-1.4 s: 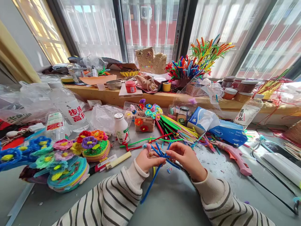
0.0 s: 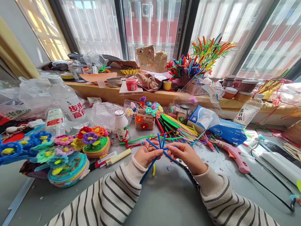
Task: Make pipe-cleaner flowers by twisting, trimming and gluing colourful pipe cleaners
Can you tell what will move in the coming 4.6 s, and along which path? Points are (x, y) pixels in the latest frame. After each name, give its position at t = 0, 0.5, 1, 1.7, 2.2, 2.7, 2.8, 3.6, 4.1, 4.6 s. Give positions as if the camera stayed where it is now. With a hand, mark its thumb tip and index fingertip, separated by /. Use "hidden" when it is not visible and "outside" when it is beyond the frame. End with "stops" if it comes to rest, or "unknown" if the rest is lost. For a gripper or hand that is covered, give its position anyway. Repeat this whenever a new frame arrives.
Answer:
blue pipe-cleaner star: (162, 151) (166, 151) (164, 152) (162, 151) (166, 160) (164, 154) stops
left hand: (163, 152)/(157, 145) (164, 157)/(163, 156) (165, 152)/(163, 154) (163, 148)/(159, 150) (168, 160)/(163, 162) (165, 152)/(162, 152) (165, 152)/(161, 150) (161, 148)/(161, 146) (163, 149)/(162, 146) (166, 152)/(163, 153)
right hand: (169, 148)/(165, 152) (173, 145)/(173, 149) (171, 147)/(171, 149) (164, 158)/(167, 162) (169, 168)/(171, 169) (166, 156)/(166, 159) (165, 156)/(166, 159) (167, 151)/(167, 154) (167, 152)/(168, 157) (168, 147)/(168, 151)

